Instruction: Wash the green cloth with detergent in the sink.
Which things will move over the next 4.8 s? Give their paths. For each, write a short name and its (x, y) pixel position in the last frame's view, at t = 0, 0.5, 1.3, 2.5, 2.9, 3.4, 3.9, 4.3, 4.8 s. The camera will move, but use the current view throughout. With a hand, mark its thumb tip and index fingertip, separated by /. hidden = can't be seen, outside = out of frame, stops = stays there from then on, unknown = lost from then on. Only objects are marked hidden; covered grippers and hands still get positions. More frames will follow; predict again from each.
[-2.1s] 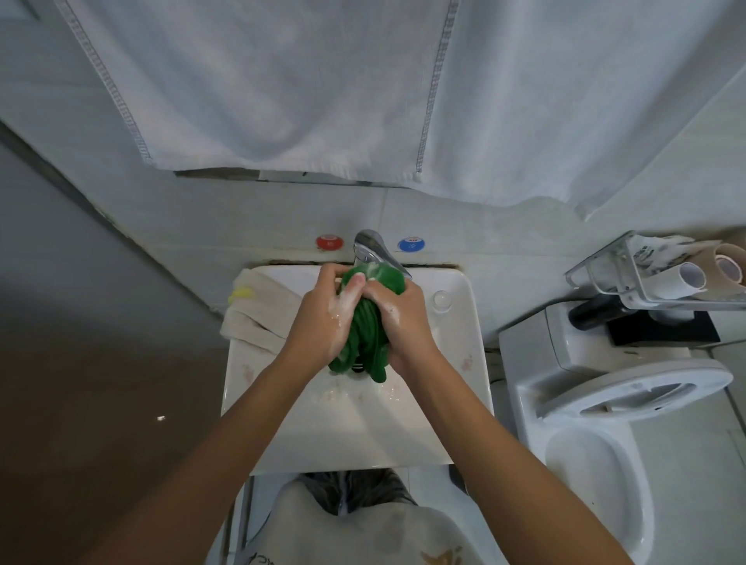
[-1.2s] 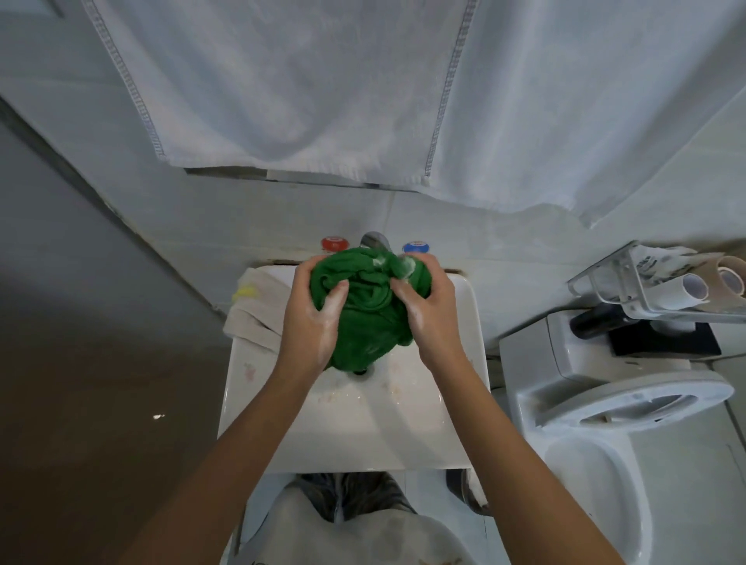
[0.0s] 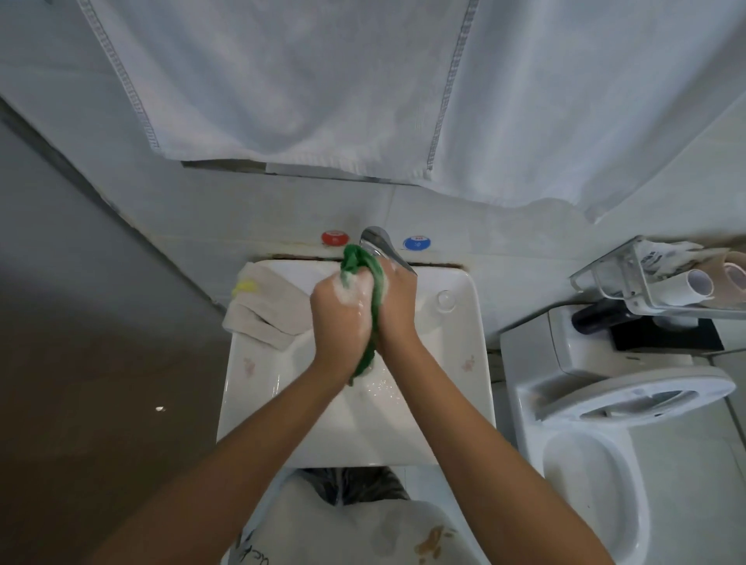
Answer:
green cloth: (371, 309) (361, 307) (361, 307) (363, 314) (370, 329) (374, 304) (371, 311) (355, 319) (367, 310)
left hand: (357, 278)/(364, 296) (342, 272)/(354, 290) (350, 278)/(358, 299) (360, 261)/(361, 267) (369, 335)/(379, 295) (344, 297)/(344, 303) (363, 247)/(369, 272) (335, 239)/(344, 270) (360, 248)/(359, 253)
right hand: (369, 270)/(368, 277) (364, 286)/(368, 302) (372, 275)/(373, 294) (371, 278)/(372, 261) (364, 291)/(365, 275) (401, 274)/(397, 257) (385, 265)/(366, 283) (371, 273)/(356, 288) (381, 248)/(364, 252)

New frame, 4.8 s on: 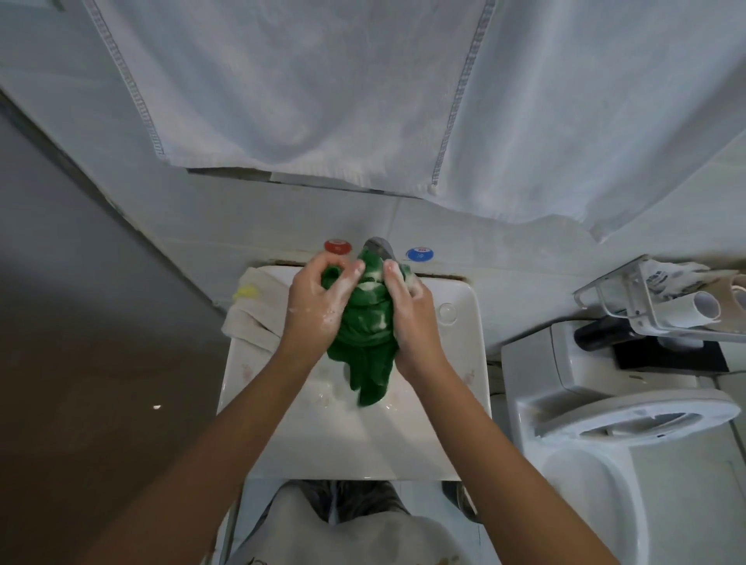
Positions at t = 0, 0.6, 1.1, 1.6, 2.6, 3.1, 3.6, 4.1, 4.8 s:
green cloth: (366, 324) (360, 314) (334, 309) (351, 325) (379, 318) (382, 312) (359, 319) (372, 332) (366, 308)
left hand: (361, 261)/(360, 266) (363, 295)/(344, 260) (309, 272)/(295, 247) (310, 302)/(309, 256) (359, 322)/(363, 317) (375, 279)/(371, 308) (344, 274)/(349, 292) (359, 287)/(362, 313) (395, 309)/(370, 276)
right hand: (383, 261)/(365, 264) (368, 255)/(368, 258) (371, 369)/(381, 364) (397, 315)/(394, 304) (416, 263)/(413, 272) (390, 263)/(374, 277) (370, 288)/(367, 303) (372, 273)/(361, 288) (386, 273)/(373, 257)

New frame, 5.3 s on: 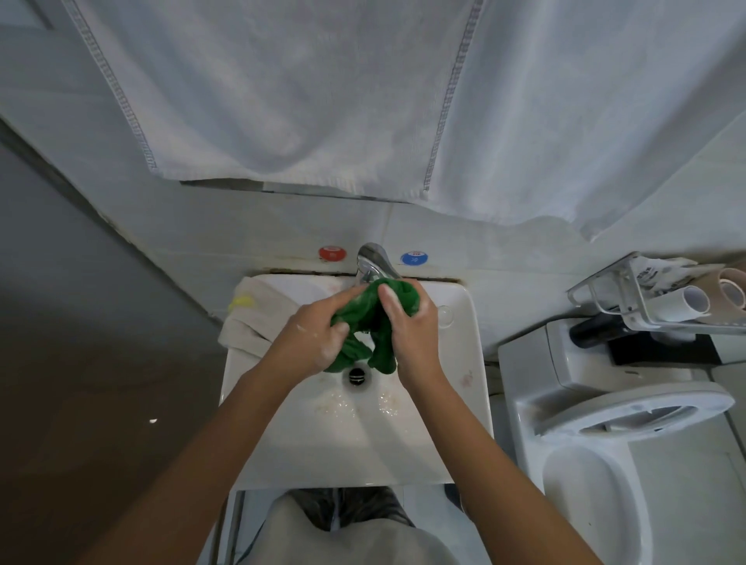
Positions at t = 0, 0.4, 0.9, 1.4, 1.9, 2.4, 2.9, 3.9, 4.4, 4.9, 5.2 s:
green cloth: (368, 319) (362, 331) (353, 330) (369, 335) (341, 326) (336, 303) (341, 317) (342, 330) (350, 335) (341, 325) (339, 325)
left hand: (340, 322)/(367, 283) (331, 307)/(335, 308) (335, 286)/(333, 318) (350, 290)/(346, 319) (319, 264)/(322, 292) (324, 255)/(307, 281) (322, 309)/(307, 293) (323, 273)/(326, 301) (332, 282)/(338, 306) (335, 266)/(322, 300) (345, 288)/(348, 299)
right hand: (379, 286)/(380, 286) (375, 303)/(372, 292) (359, 303)/(360, 319) (359, 271)/(352, 285) (350, 286)/(345, 308) (343, 290)/(361, 322) (372, 354)/(370, 335) (350, 283)/(345, 304) (356, 277)/(353, 301) (357, 299)/(356, 316) (351, 328)/(358, 301)

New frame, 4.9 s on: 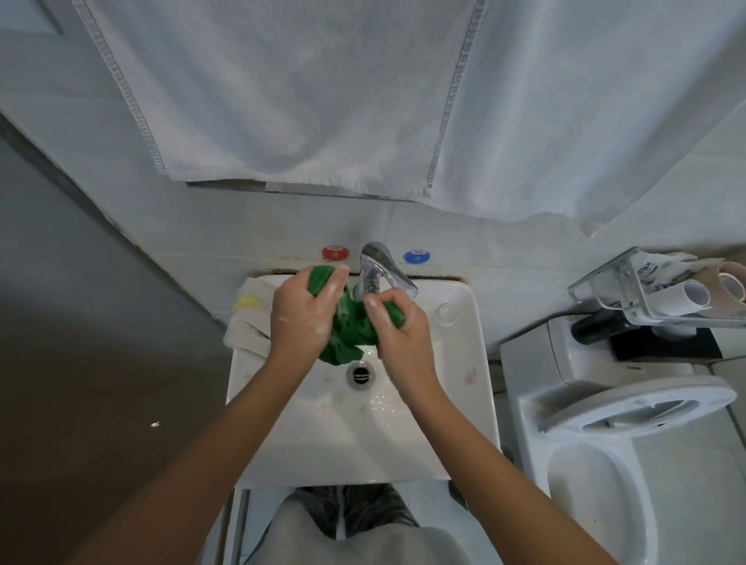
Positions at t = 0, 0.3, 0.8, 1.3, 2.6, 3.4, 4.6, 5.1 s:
green cloth: (349, 322) (347, 321) (349, 323) (360, 314) (357, 343) (377, 338) (373, 361) (361, 364)
left hand: (342, 263)/(329, 297) (352, 284)/(355, 295) (344, 292)/(350, 286) (364, 322)/(355, 307) (345, 275)/(351, 289) (362, 288)/(370, 312) (353, 282)/(365, 307) (340, 280)/(356, 304)
right hand: (363, 296)/(363, 313) (359, 323)/(365, 297) (363, 297)/(374, 303) (396, 246)/(405, 260) (363, 284)/(357, 298) (373, 275)/(367, 288) (368, 280)/(361, 297) (357, 287)/(346, 309)

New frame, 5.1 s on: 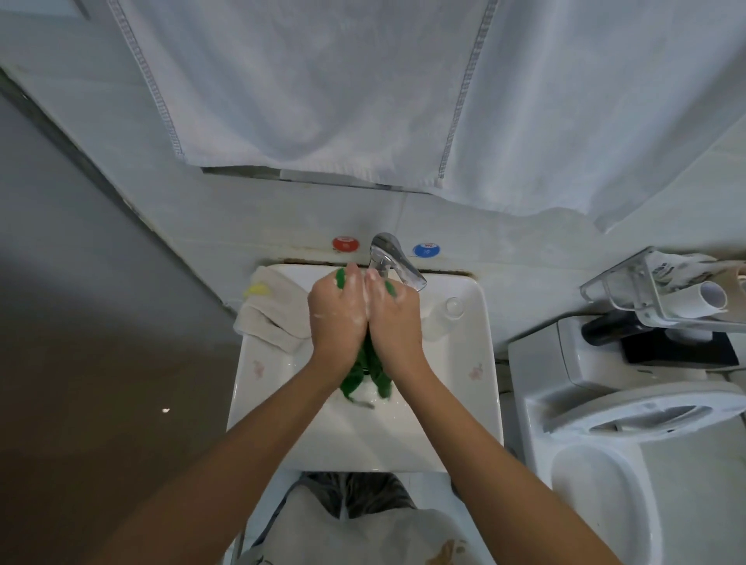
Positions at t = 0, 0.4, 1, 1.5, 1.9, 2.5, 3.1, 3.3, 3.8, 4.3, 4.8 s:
green cloth: (367, 352) (366, 331) (370, 324) (372, 337) (373, 334) (370, 318) (376, 307) (388, 311) (369, 324) (376, 316) (397, 304)
left hand: (349, 269)/(364, 293) (356, 258)/(360, 288) (344, 346)/(330, 321) (309, 325)/(320, 314) (339, 308)/(331, 322) (330, 324)/(324, 320) (359, 275)/(355, 297) (373, 296)/(372, 315) (353, 268)/(352, 281) (360, 275)/(359, 291) (381, 288)/(382, 305)
right hand: (366, 276)/(354, 297) (364, 274)/(357, 304) (415, 330)/(421, 333) (424, 337)/(413, 324) (409, 316)/(416, 336) (405, 336)/(404, 324) (375, 279)/(380, 295) (384, 279)/(389, 292) (372, 297)/(376, 308) (389, 275)/(383, 295) (396, 267)/(399, 284)

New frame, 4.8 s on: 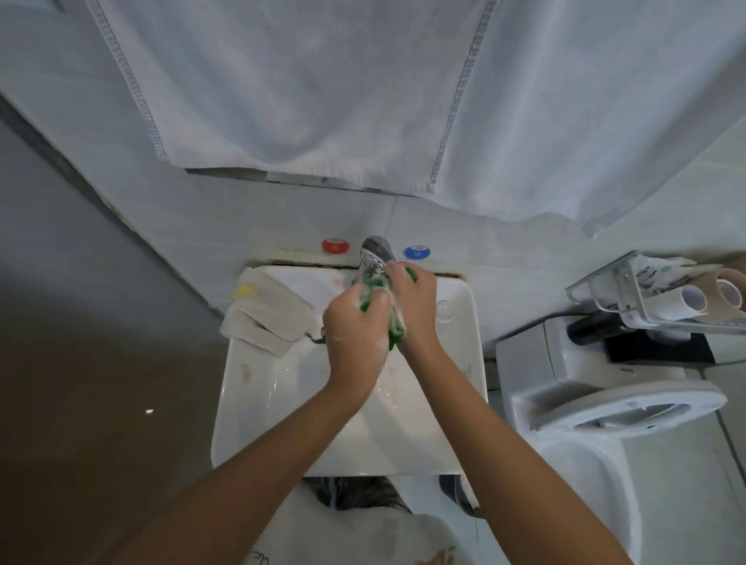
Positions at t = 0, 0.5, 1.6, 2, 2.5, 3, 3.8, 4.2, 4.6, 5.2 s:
green cloth: (388, 310) (361, 319) (370, 317) (381, 332) (387, 337) (388, 314) (361, 324) (378, 328) (387, 312) (371, 330)
left hand: (373, 294)/(374, 312) (345, 273)/(345, 290) (348, 257)/(349, 277) (344, 338)/(342, 324) (365, 336)/(346, 330) (373, 266)/(388, 291) (351, 242)/(361, 279) (365, 260)/(377, 291) (379, 272)/(389, 302) (356, 253)/(354, 290)
right hand: (387, 272)/(391, 290) (368, 295)/(375, 313) (378, 307)/(386, 324) (406, 330)/(418, 318) (395, 326)/(405, 334) (395, 266)/(399, 294) (373, 273)/(360, 298) (385, 270)/(380, 291) (386, 264)/(380, 283) (369, 266)/(364, 305)

